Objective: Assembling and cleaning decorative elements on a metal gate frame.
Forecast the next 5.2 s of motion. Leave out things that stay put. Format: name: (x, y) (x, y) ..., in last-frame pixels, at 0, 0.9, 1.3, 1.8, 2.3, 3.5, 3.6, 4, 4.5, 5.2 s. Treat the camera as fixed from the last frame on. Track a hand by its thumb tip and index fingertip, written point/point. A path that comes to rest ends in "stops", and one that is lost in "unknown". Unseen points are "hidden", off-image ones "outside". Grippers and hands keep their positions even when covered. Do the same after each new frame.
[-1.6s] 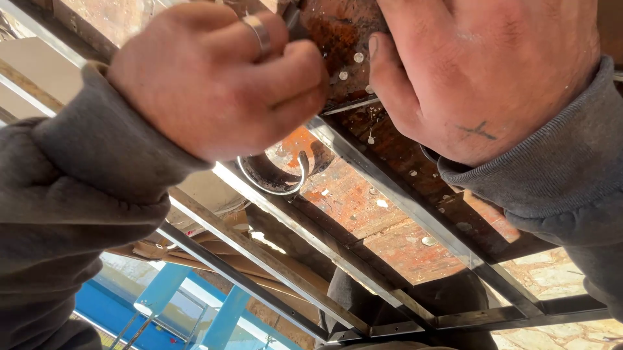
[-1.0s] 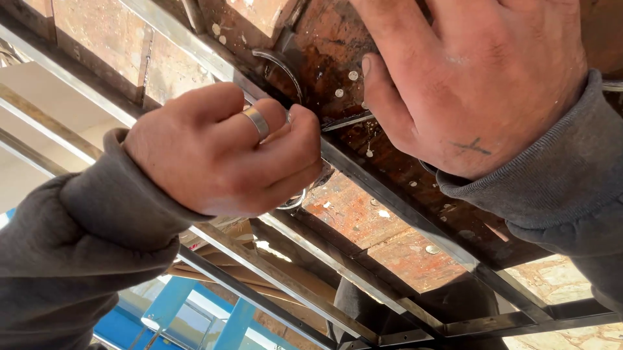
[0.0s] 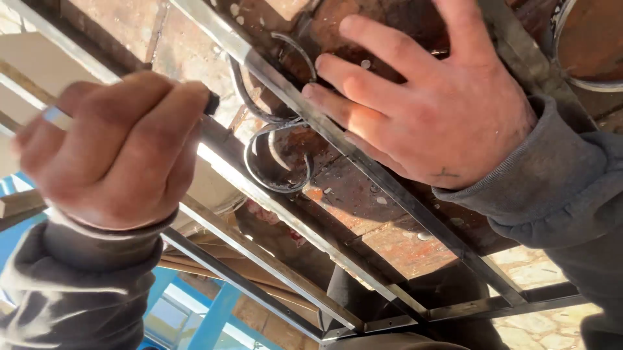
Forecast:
small dark piece of sandpaper: (211, 103) (361, 246) (398, 214) (311, 180) (275, 93) (271, 58) (277, 82) (288, 72) (283, 85) (283, 94)
left hand: (196, 104)/(203, 97) (354, 253)/(352, 241) (387, 216)/(381, 211) (311, 183)/(304, 181) (221, 168)/(174, 151) (225, 160)/(190, 141) (224, 159)/(188, 140) (226, 162)/(195, 145) (224, 163)/(193, 145) (229, 159)/(200, 143)
right hand: (356, 129)/(324, 85) (413, 34)/outside (446, 15)/outside (293, 197)/(286, 172) (272, 107)/(281, 93) (272, 82)/(286, 85) (272, 83)/(284, 85) (283, 81)/(303, 85) (273, 85)/(302, 92) (277, 102)/(299, 94)

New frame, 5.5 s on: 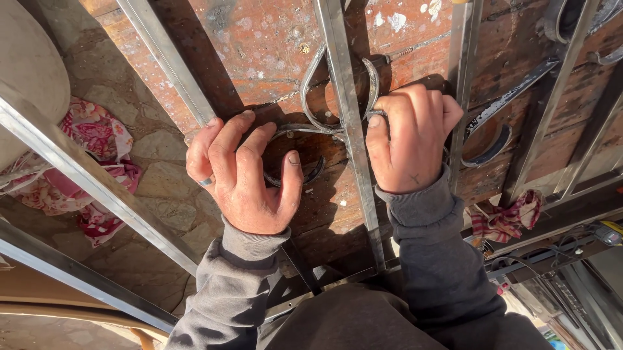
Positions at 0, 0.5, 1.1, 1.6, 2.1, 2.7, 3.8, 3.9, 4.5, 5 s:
small dark piece of sandpaper: (376, 114) hidden hidden hidden hidden (381, 110) (374, 110) (366, 110) (368, 114) (399, 190)
left hand: (291, 153)/(269, 128) (289, 150)/(270, 126) (287, 150)/(269, 127) (285, 151)/(269, 128) (287, 154)/(271, 129) (284, 152)/(268, 128) (285, 153)/(263, 128) (285, 153)/(263, 127) (285, 152)/(264, 128) (386, 201)/(387, 189)
right hand: (374, 118)/(382, 110) (369, 115)/(378, 119) (364, 106)/(380, 119) (364, 111)/(383, 124) (370, 108)/(383, 118) (382, 111)/(388, 110) (375, 113)/(382, 105) (374, 115)/(378, 105) (379, 119)/(384, 112) (404, 192)/(413, 179)

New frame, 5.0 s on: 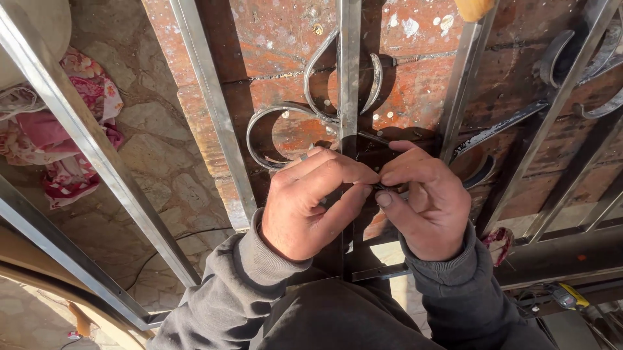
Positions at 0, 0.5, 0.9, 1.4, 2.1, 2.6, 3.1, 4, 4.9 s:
small dark piece of sandpaper: (378, 186) (403, 211) (423, 222) (402, 171) (376, 108) (369, 113) (371, 109) (366, 115) (362, 103)
left hand: (363, 192)/(366, 177) (391, 204)/(398, 199) (404, 223)/(408, 211) (373, 178)/(372, 183) (281, 141)/(261, 111) (280, 141)/(260, 112) (282, 143)/(261, 113) (280, 145)/(259, 117) (273, 142)/(255, 115)
right hand: (382, 192)/(392, 179) (405, 207)/(411, 206) (406, 220)/(422, 227) (387, 178)/(390, 176) (374, 122)/(378, 112) (373, 120)/(373, 109) (373, 119)/(372, 108) (372, 116)/(375, 117) (364, 118)/(366, 113)

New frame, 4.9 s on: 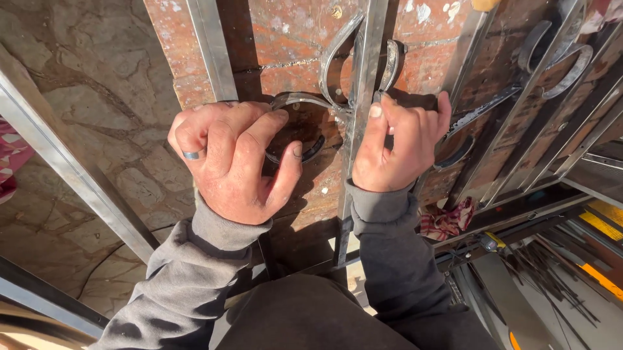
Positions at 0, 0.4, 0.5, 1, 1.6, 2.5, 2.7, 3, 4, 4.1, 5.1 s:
right hand: (378, 113)/(383, 108) (384, 108)/(386, 103) (385, 104)/(387, 99) (384, 101)/(387, 97) (379, 106)/(382, 103) (379, 114)/(385, 116) (380, 111)/(390, 115) (378, 115)/(388, 120) (382, 107)/(390, 114) stops

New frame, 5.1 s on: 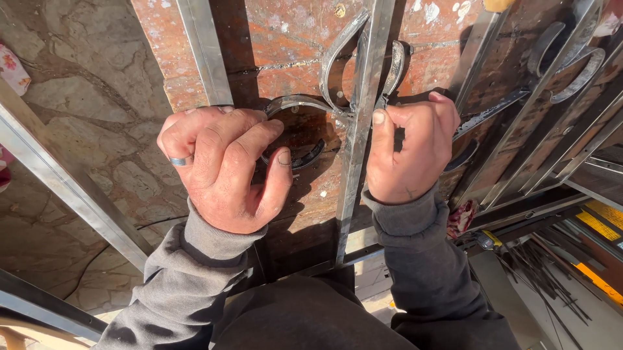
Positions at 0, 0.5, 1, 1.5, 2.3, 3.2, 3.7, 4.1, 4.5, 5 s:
small dark piece of sandpaper: (381, 103) (393, 103) (382, 99) (384, 96) (385, 101) (393, 82) (416, 196) (476, 205) (483, 215) (504, 224)
left hand: (284, 148)/(278, 126) (284, 147)/(277, 126) (283, 145)/(276, 123) (282, 145)/(278, 123) (283, 145)/(279, 125) (282, 145)/(278, 122) (368, 146)/(388, 102) (409, 171)/(414, 132) (479, 225)/(486, 209) (498, 230)/(505, 220)
right hand: (386, 109)/(397, 114) (396, 111)/(403, 113) (386, 107)/(392, 109) (383, 104)/(387, 109) (383, 109)/(384, 114) (403, 97)/(400, 108) (425, 204)/(414, 198) (486, 210)/(471, 206) (482, 215)/(476, 211) (502, 225)/(511, 213)

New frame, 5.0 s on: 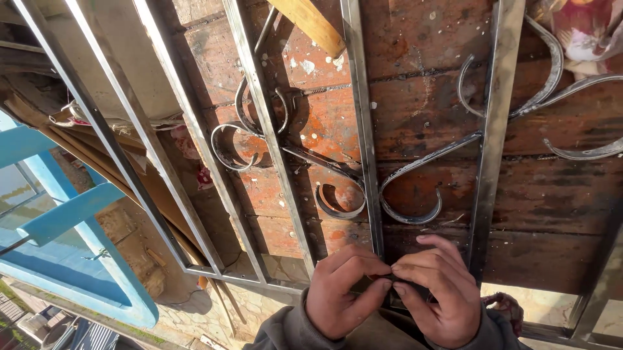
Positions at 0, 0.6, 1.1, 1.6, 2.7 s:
small dark piece of sandpaper: (391, 278) (301, 241) (290, 162) (281, 96) hidden
left hand: (384, 283)/(384, 269) (294, 246)/(291, 233) (251, 102)/(269, 92) (256, 106)/(269, 97) (265, 123)/(276, 121)
right hand: (396, 282)/(402, 268) (329, 268)/(339, 248) (361, 233)/(381, 223) (356, 240)/(373, 228) (356, 244)/(369, 234)

